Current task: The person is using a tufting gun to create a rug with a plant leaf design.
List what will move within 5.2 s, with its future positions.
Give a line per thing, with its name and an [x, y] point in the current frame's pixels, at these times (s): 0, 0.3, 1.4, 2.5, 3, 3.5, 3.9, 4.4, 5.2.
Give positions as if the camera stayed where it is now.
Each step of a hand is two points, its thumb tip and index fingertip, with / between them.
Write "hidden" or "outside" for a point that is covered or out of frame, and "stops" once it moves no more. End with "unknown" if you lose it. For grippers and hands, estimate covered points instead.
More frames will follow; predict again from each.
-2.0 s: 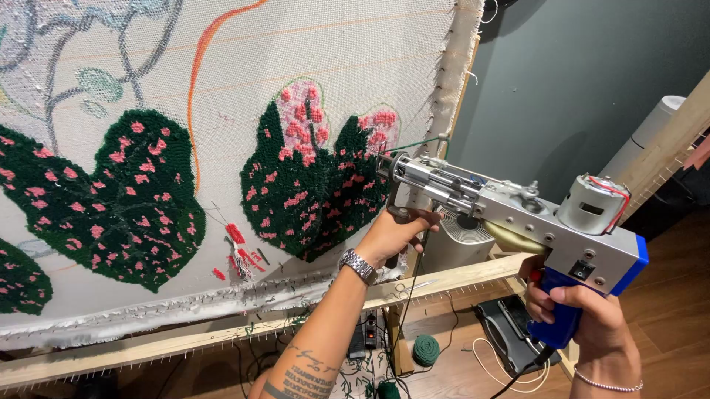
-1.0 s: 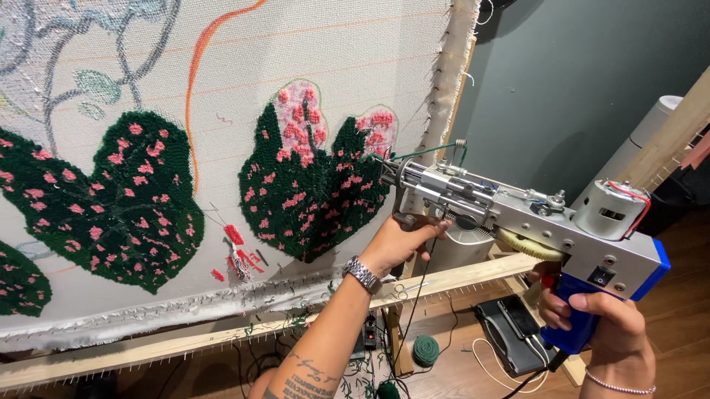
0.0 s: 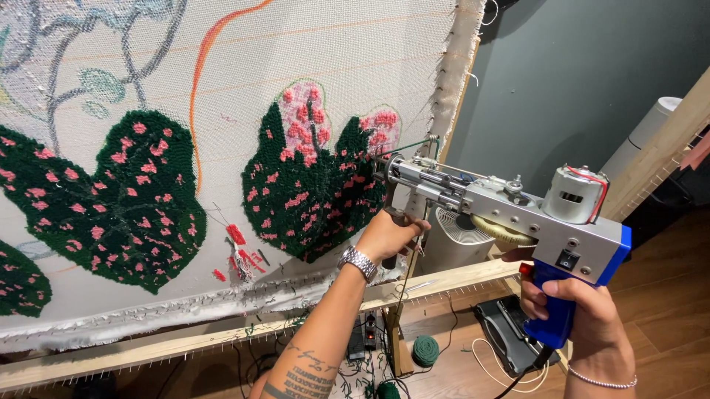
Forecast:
silver and blue tufting gun: [513, 217] [511, 216] [483, 217] [500, 212] [505, 211] [542, 228] [472, 228] [370, 225] [344, 262]
left hand: [421, 227]/[424, 227] [428, 226]/[421, 229] [419, 207]/[418, 203] [428, 201]/[423, 195] [428, 204]/[426, 194] [438, 217]/[449, 205] [381, 236]/[392, 216] [299, 260]/[304, 244] [283, 294]/[287, 283]
right hand: [552, 287]/[524, 251] [550, 284]/[523, 246] [512, 284]/[501, 259] [535, 289]/[518, 254] [547, 293]/[531, 256] [588, 309]/[558, 275] [537, 288]/[504, 260] [416, 158]/[406, 168] [371, 191]/[381, 200]

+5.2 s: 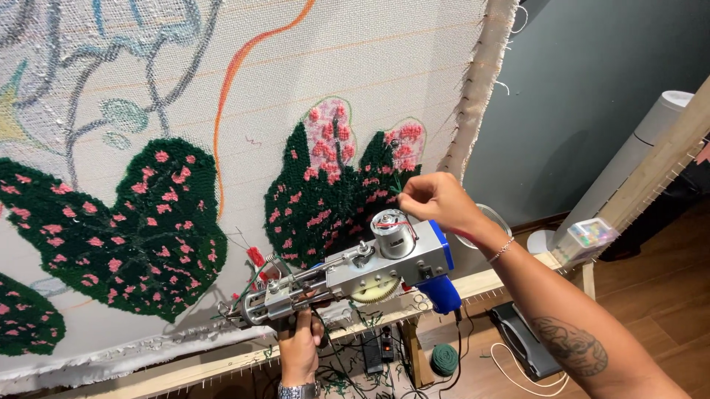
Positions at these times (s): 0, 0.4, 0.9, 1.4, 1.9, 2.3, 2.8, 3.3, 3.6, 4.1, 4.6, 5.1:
silver and blue tufting gun: [366, 272] [370, 276] [370, 283] [372, 289] [375, 291] [376, 295] [378, 293] [383, 298] [385, 300] [385, 302] stops
left hand: [307, 308]/[310, 297] [307, 311]/[309, 300] [306, 313]/[307, 304] [307, 314]/[308, 307] [309, 317]/[311, 309] [309, 318]/[314, 311] [311, 319]/[314, 311] [314, 321]/[319, 314] [317, 324]/[320, 320] [317, 326]/[322, 321] [321, 330]/[323, 332] [320, 329]/[321, 329]
right hand: [401, 200]/[410, 208] [383, 189]/[406, 193] [390, 228]/[404, 225] [386, 186]/[395, 193] [392, 169]/[394, 168] [393, 163]/[399, 157] [393, 159]/[400, 152] [402, 154]/[403, 149] [409, 156]/[412, 153] [400, 157]/[402, 155] [394, 159]/[398, 156] [418, 164]/[424, 157]

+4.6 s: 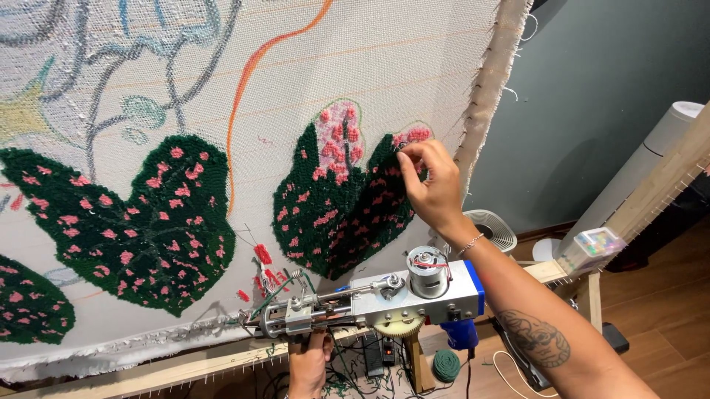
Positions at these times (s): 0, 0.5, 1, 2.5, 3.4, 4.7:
left hand: [324, 326]/[326, 328] [323, 325]/[324, 326] [324, 331]/[328, 334] [325, 330]/[328, 334] [332, 329]/[334, 327] [333, 326]/[335, 315]
right hand: [401, 157]/[405, 154] [425, 162]/[431, 155] [400, 174]/[407, 166] [384, 188]/[396, 149] [408, 164]/[416, 148] [430, 163]/[423, 171]

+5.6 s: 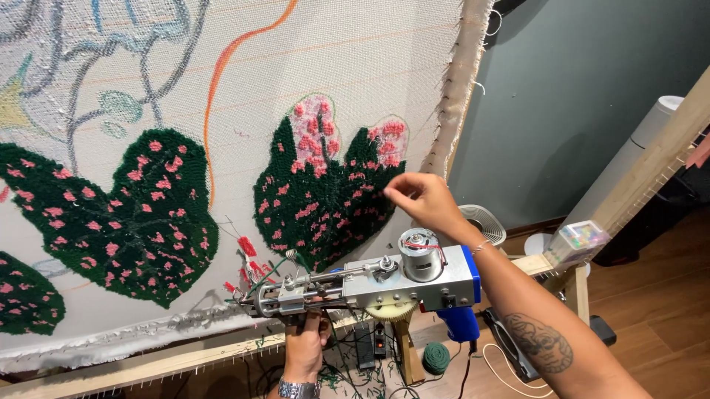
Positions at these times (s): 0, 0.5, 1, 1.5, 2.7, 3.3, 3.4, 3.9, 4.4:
silver and blue tufting gun: [383, 288] [386, 294] [381, 291] [378, 294] [398, 242] [477, 206] [489, 206] [520, 209] [536, 208]
left hand: [316, 307]/[320, 297] [318, 312]/[321, 303] [316, 316]/[319, 305] [312, 315]/[314, 307] [329, 269]/[334, 255] [393, 225]/[402, 226] [401, 225]/[409, 221] [434, 230]/[441, 223] [439, 230]/[451, 226]
right hand: [388, 192]/[390, 192] [383, 175]/[386, 172] [383, 182]/[393, 183] [376, 198]/[391, 198] [486, 244]/[447, 229] [517, 245]/[497, 240] [526, 248]/[506, 243] [558, 263]/[533, 255] [573, 264]/[548, 259]

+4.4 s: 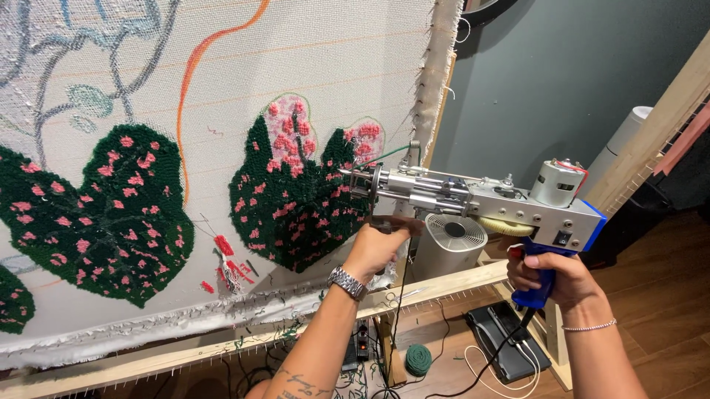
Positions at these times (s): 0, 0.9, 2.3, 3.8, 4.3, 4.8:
silver and blue tufting gun: [499, 208] [507, 228] [483, 214] [467, 207] [484, 205] [519, 216]
left hand: [408, 230]/[420, 226] [420, 226]/[426, 226] [410, 216]/[411, 220] [394, 206]/[400, 196] [406, 203]/[413, 193] [428, 213]/[437, 207]
right hand: [534, 263]/[512, 258] [532, 281]/[517, 266] [512, 273]/[507, 267] [492, 268]/[486, 253] [509, 271]/[498, 255] [554, 285]/[552, 271]

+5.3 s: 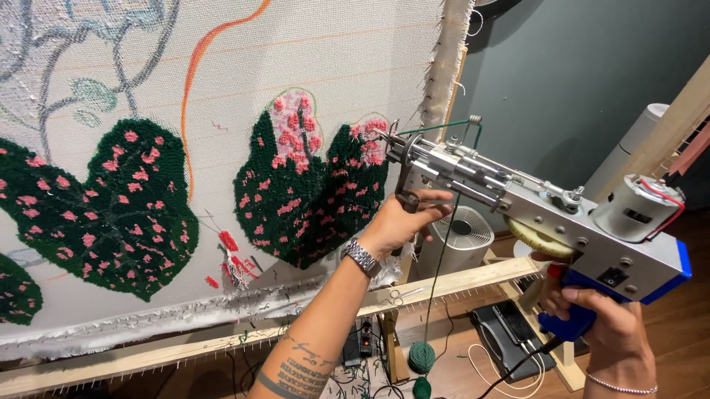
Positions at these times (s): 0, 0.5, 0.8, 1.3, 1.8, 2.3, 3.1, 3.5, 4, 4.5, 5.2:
silver and blue tufting gun: [544, 221] [551, 220] [557, 223] [528, 226] [535, 220] [512, 218] [499, 214] [486, 214] [483, 210] [507, 219] [539, 220]
left hand: [443, 212]/[450, 199] [444, 209]/[451, 198] [383, 176]/[396, 165] [438, 230]/[446, 219] [431, 218]/[441, 209] [432, 225]/[437, 229] [430, 220]/[431, 217] [425, 214]/[419, 207] [421, 209]/[414, 201] [434, 215]/[433, 204] [438, 208]/[447, 204]
right hand: [572, 293]/[563, 272] [581, 294]/[562, 252] [586, 298]/[562, 260] [568, 297]/[548, 268] [575, 293]/[544, 273] [550, 289]/[541, 270] [533, 285]/[520, 267] [516, 287]/[505, 270] [512, 282]/[501, 263] [543, 289]/[535, 274] [576, 298]/[560, 270]

